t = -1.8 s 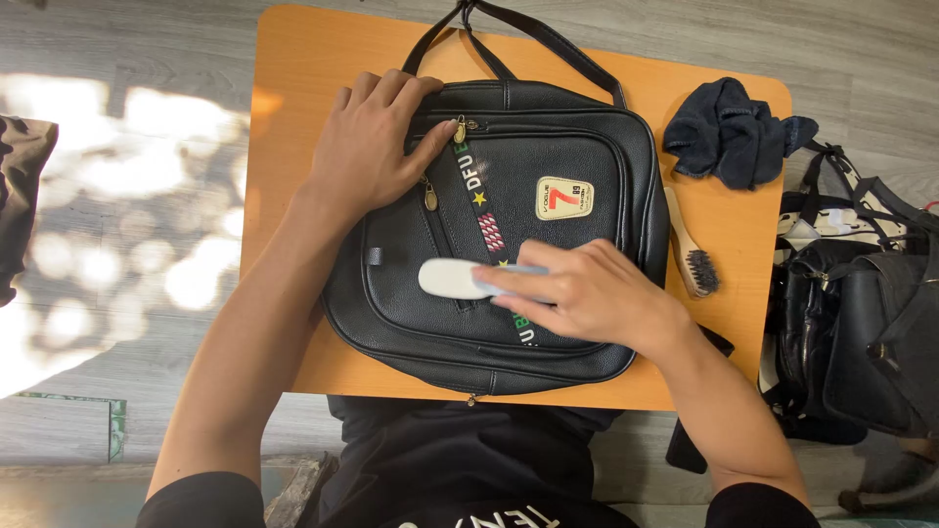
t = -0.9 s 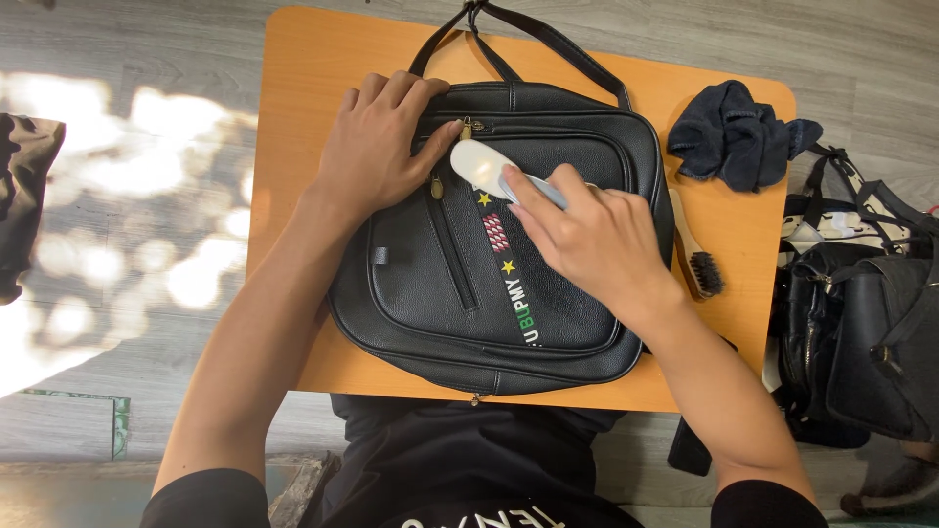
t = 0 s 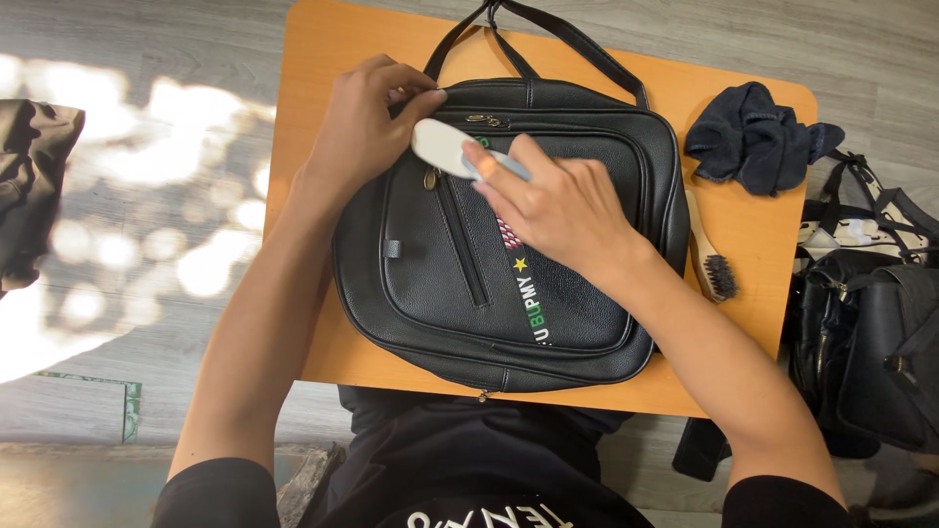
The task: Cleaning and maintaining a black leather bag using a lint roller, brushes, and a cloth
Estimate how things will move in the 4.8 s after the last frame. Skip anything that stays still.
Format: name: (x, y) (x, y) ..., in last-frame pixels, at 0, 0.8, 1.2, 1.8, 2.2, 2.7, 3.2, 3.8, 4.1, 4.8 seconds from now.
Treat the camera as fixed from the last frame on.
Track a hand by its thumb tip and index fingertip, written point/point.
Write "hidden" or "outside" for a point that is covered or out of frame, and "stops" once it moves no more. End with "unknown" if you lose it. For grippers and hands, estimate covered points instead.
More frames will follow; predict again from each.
white plastic brush: (467, 155) (508, 241) (530, 293) (643, 225) (616, 307) (560, 323) (523, 247) (484, 200) (451, 202) (517, 308)
left hand: (441, 94)/(436, 90) (470, 115)/(440, 93) (470, 114)/(440, 94) (470, 114)/(441, 92) (471, 114)/(439, 91) (470, 117)/(438, 93) (470, 119)/(441, 90) (439, 95)/(445, 88) stops
right hand: (482, 185)/(469, 143) (530, 268)/(507, 229) (558, 317)/(535, 279) (655, 250)/(652, 213) (637, 330)/(621, 292) (587, 344)/(559, 308) (543, 270)/(525, 235) (493, 232)/(486, 194) (468, 228)/(452, 188) (540, 335)/(511, 297)

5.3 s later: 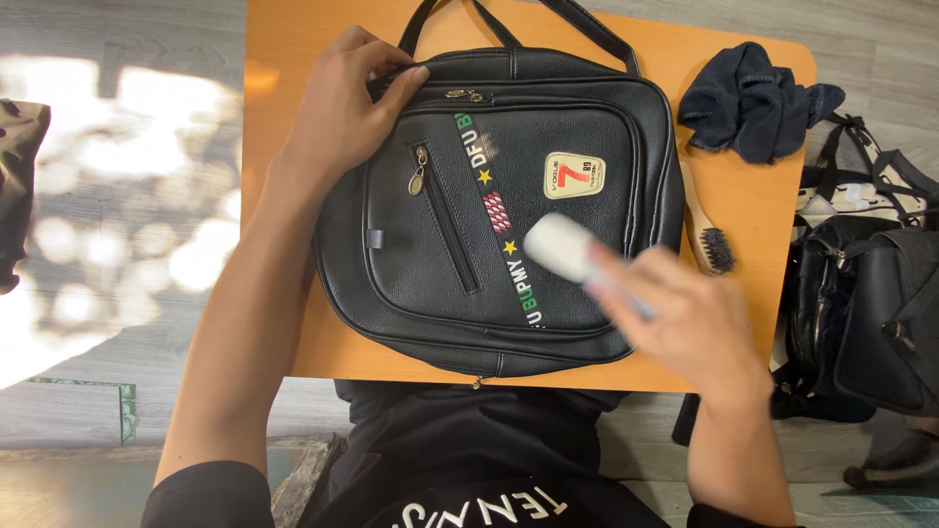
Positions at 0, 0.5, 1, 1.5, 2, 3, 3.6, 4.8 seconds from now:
white plastic brush: (581, 261) (585, 226) (499, 275) (541, 199) (514, 280) (514, 280) (514, 280) (577, 156)
left hand: (422, 71)/(411, 68) (420, 70)/(413, 70) (422, 71)/(414, 68) (416, 67)/(408, 66) (257, 114)/(261, 133) (258, 142)/(244, 204) (396, 129)/(388, 109) (445, 101)/(441, 93)
right hand: (597, 286)/(590, 246) (585, 258)/(593, 216) (522, 303)/(502, 269) (552, 226)/(569, 172) (792, 257)/(763, 268) (777, 253)/(761, 300) (600, 306)/(611, 271) (611, 171)/(599, 138)

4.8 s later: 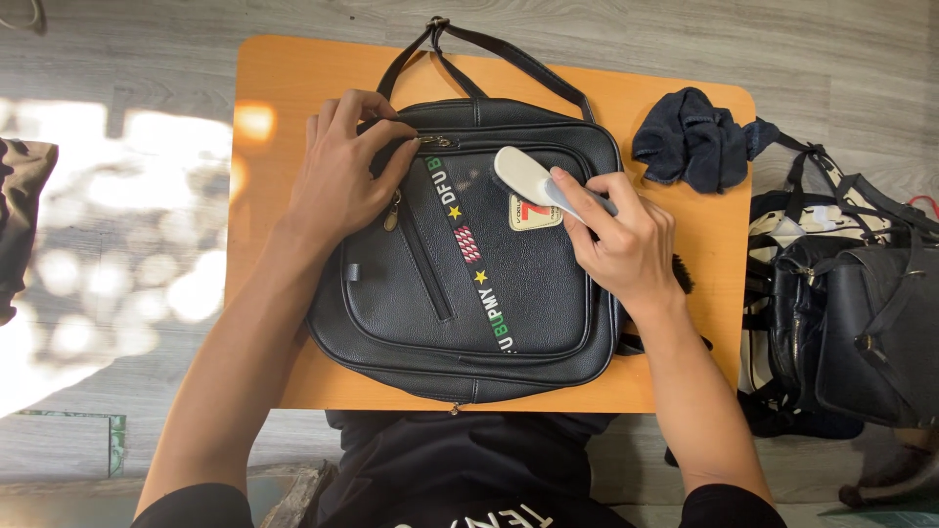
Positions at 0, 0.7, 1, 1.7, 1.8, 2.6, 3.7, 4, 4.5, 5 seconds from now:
white plastic brush: (547, 188) (546, 185) (545, 188) (493, 247) (533, 182) (411, 242) (481, 297) (544, 229) (502, 310) (557, 229)
left hand: (417, 144)/(414, 136) (415, 145)/(416, 134) (416, 148)/(417, 138) (417, 148)/(415, 141) (415, 148)/(413, 141) (350, 112)/(374, 93) (415, 144)/(413, 135) stops
right hand: (573, 202)/(557, 173) (570, 205)/(558, 170) (561, 213)/(555, 175) (510, 272)/(494, 256) (543, 220)/(533, 195) (436, 267)/(402, 233) (499, 329)/(475, 306) (553, 266)/(533, 236) (518, 339)/(498, 313) (577, 259)/(555, 232)

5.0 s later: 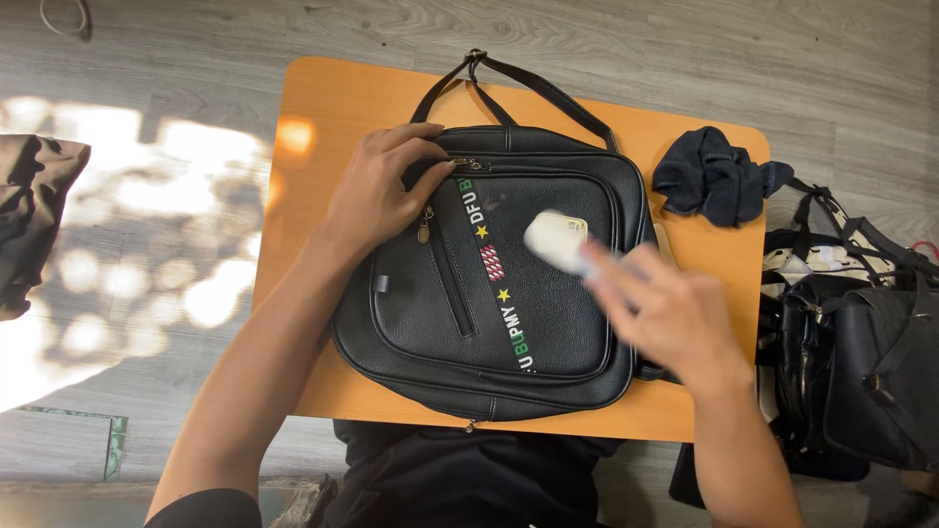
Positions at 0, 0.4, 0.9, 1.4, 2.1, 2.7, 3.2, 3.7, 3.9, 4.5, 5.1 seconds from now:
white plastic brush: (577, 252) (599, 278) (518, 353) (605, 286) (458, 237) (622, 217) (549, 299) (541, 321) (543, 224) (452, 269) (434, 301)
left hand: (452, 165)/(447, 158) (451, 163)/(446, 158) (452, 163)/(447, 161) (451, 163)/(446, 162) (417, 134)/(424, 109) (430, 146)/(438, 130) (438, 144)/(442, 126) (440, 147)/(443, 133) (435, 146)/(442, 133) (403, 130)/(436, 133) (401, 130)/(436, 135)
right hand: (600, 283)/(579, 255) (617, 305)/(607, 264) (541, 378)/(518, 347) (622, 308)/(606, 272) (469, 269)/(451, 230) (623, 249)/(625, 209) (563, 330)/(556, 319) (562, 350)/(540, 328) (554, 262)/(538, 228) (477, 290)/(446, 265) (458, 313)/(426, 284)

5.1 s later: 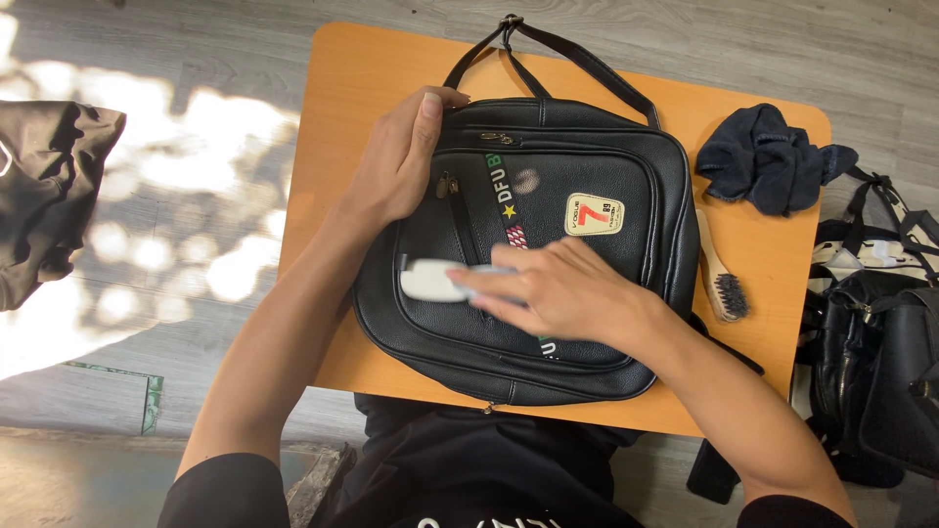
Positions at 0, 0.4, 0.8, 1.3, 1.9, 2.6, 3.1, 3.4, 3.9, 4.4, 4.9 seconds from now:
white plastic brush: (458, 282) (486, 234) (529, 256) (548, 325) (555, 330) (576, 287) (521, 166) (479, 186) (571, 333) (535, 182) (826, 256)
left hand: (432, 101)/(467, 107) (432, 101)/(466, 106) (438, 100)/(467, 109) (442, 100)/(471, 106) (446, 101)/(471, 104) (454, 112)/(475, 110) (427, 101)/(468, 104) (419, 100)/(469, 104) (430, 97)/(471, 102) (434, 105)/(470, 107) (444, 102)/(475, 106)
right hand: (482, 295)/(451, 264) (507, 262)/(480, 224) (546, 292)/(523, 248) (574, 352)/(543, 318) (573, 360)/(546, 328) (591, 318)/(567, 280) (520, 198)/(513, 157) (486, 214)/(465, 167) (585, 364)/(554, 323) (533, 215)/(520, 171) (803, 288)/(821, 246)

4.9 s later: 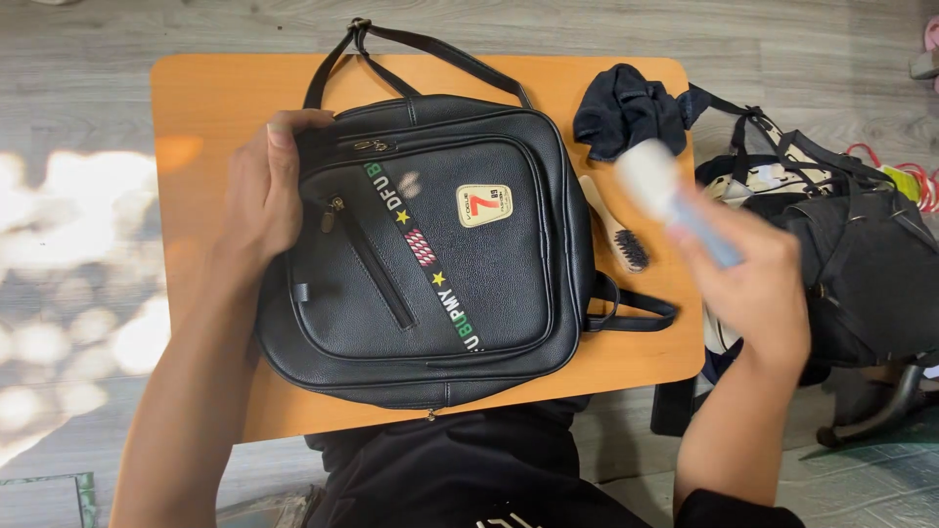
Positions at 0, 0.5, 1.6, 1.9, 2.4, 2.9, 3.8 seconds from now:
white plastic brush: (675, 205) (648, 229) (636, 231) stops
dark navy cloth: (631, 111) (631, 111) (321, 204) (359, 245) (392, 191) (501, 280) (470, 199)
left hand: (277, 131)/(328, 124) (271, 131)/(327, 124) (221, 130)/(313, 123) (255, 147)/(326, 129) (328, 161)/(351, 127) (367, 175)/(374, 137) (373, 182)/(372, 140)
right hand: (677, 234)/(683, 192) (654, 238)/(654, 203) (350, 232)/(308, 194) (362, 279)/(314, 244) (408, 218)/(364, 170) (481, 285)/(440, 257) (484, 222)/(462, 181)

